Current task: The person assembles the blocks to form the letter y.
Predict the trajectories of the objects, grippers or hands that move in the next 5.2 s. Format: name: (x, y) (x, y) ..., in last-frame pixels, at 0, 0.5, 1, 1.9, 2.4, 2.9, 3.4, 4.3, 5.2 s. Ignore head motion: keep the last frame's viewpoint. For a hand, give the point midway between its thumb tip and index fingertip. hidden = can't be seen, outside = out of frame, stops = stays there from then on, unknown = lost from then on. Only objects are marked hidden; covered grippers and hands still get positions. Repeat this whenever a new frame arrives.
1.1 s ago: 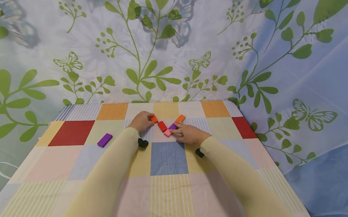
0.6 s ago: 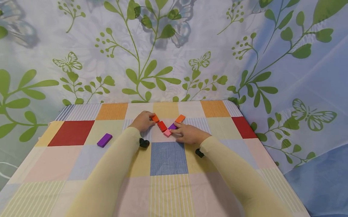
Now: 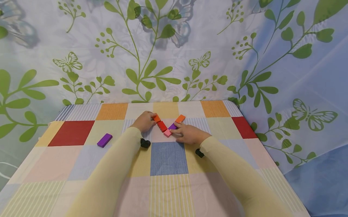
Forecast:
lime green block: hidden hidden hidden (132, 136) (131, 136) (132, 136) (142, 136) (159, 141) (163, 141)
left hand: (158, 119) (159, 119) (158, 118) (134, 131) (134, 138) (135, 138) (145, 138) (162, 142) (166, 143)

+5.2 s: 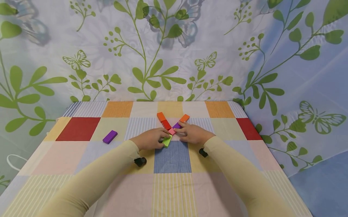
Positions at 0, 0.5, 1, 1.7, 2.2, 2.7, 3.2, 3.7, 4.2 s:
purple block: (110, 137) (110, 137) (110, 137) (110, 136) (110, 137) (121, 139) (136, 145) (150, 152) (157, 154)
left hand: (170, 142) (170, 141) (153, 134) (117, 139) (115, 139) (126, 140) (141, 147) (155, 153) (162, 156)

